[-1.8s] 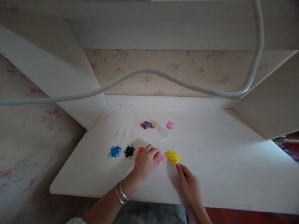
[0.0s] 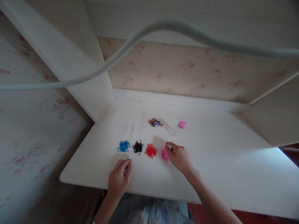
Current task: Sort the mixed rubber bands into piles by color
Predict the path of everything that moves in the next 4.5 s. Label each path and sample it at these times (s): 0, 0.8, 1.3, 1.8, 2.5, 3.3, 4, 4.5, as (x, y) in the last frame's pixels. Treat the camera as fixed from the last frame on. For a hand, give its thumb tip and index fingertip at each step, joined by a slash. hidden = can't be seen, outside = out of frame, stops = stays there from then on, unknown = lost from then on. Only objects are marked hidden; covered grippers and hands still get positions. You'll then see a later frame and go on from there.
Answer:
pink rubber band: (165, 126) (163, 137) (165, 138) (168, 154) hidden hidden hidden hidden
pink rubber band: hidden hidden hidden hidden hidden (148, 122) (146, 119) (168, 151)
left hand: (130, 165)/(131, 162) (131, 165)/(133, 162) (132, 166)/(134, 163) (133, 166)/(135, 164) (148, 132)/(149, 133) (148, 121)/(148, 122) (146, 118)/(145, 120) (168, 152)/(167, 152)
right hand: (168, 146)/(166, 145) (158, 126)/(159, 127) (167, 139)/(165, 139) (170, 156)/(167, 155) (192, 164)/(189, 163) (191, 162)/(187, 161) stops

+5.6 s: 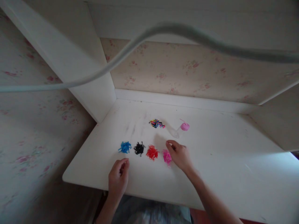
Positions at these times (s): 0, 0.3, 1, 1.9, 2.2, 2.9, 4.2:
pink rubber band: (164, 126) (164, 126) (162, 129) (168, 156) hidden hidden hidden
left hand: (127, 163)/(128, 161) (128, 165)/(130, 163) (129, 165)/(131, 163) (133, 167)/(133, 164) (140, 167)/(141, 164) (161, 124)/(161, 124) (159, 121)/(158, 122)
right hand: (168, 143)/(166, 143) (161, 131)/(164, 131) (163, 129)/(162, 132) (170, 160)/(167, 156) (176, 161)/(173, 156) (191, 167)/(186, 166) (190, 167)/(185, 166)

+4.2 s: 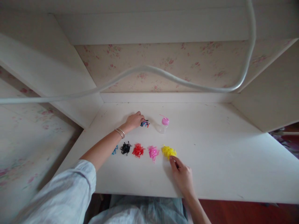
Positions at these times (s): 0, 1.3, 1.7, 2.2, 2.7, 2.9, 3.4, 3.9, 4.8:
pink rubber band: (143, 119) (151, 150) hidden hidden hidden hidden hidden hidden hidden
left hand: (143, 119)/(144, 121) (150, 152)/(151, 150) (128, 159)/(130, 156) (112, 164)/(115, 162) (113, 165)/(116, 162) stops
right hand: (172, 159)/(169, 159) (170, 159)/(168, 159) (170, 160)/(169, 160) (148, 138)/(148, 138) (145, 125)/(148, 124) (144, 126)/(148, 125) (146, 127)/(147, 126) (145, 128)/(147, 127) (146, 128)/(147, 129)

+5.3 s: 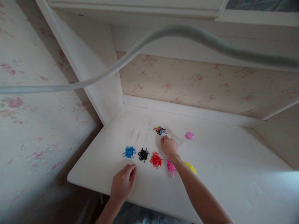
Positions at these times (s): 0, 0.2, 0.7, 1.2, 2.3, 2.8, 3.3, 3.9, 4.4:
pink rubber band: (162, 139) (164, 138) (174, 162) hidden hidden hidden hidden hidden hidden
left hand: (135, 170)/(137, 170) (135, 170)/(137, 170) (137, 170)/(137, 170) (142, 164)/(143, 163) (162, 133)/(160, 133) (161, 130)/(158, 131) (162, 129)/(159, 131) (160, 131)/(159, 132) (159, 132)/(157, 134)
right hand: (163, 139)/(163, 140) (164, 140)/(164, 141) (177, 163)/(174, 164) (189, 170)/(185, 169) (196, 177)/(190, 176) stops

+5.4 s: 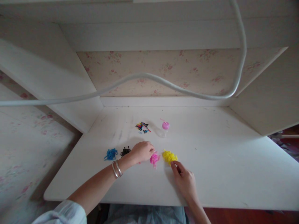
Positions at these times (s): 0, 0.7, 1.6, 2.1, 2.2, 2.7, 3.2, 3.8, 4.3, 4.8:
pink rubber band: hidden hidden hidden (145, 136) (148, 143) (154, 156) hidden hidden hidden hidden
left hand: (154, 151)/(152, 156) (130, 167)/(133, 167) (118, 172)/(123, 171) (120, 172)/(123, 173) (120, 173)/(124, 173) (123, 174)/(126, 174) (132, 148)/(133, 150) (144, 132)/(143, 134) (144, 131)/(142, 132) (142, 130)/(142, 131)
right hand: (172, 164)/(171, 164) (166, 158)/(165, 160) (144, 129)/(145, 129) (145, 137)/(146, 138) (149, 144)/(149, 145) (156, 158)/(155, 159) (166, 170)/(164, 169) (171, 181)/(169, 177) stops

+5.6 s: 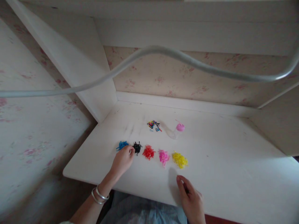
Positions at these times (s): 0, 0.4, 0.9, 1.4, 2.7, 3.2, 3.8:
red rubber band: (161, 130) (161, 130) (160, 129) (159, 129) (153, 156) hidden hidden
left hand: (133, 150)/(135, 151) (130, 153)/(131, 153) (125, 161)/(126, 160) (125, 161)/(127, 160) (127, 161)/(129, 161) (150, 135)/(151, 136) (151, 130)/(151, 129)
right hand: (179, 180)/(177, 178) (172, 162)/(171, 162) (157, 132)/(158, 133) (159, 130)/(159, 131) (155, 157)/(153, 159) (178, 175)/(176, 173) (177, 174)/(174, 172)

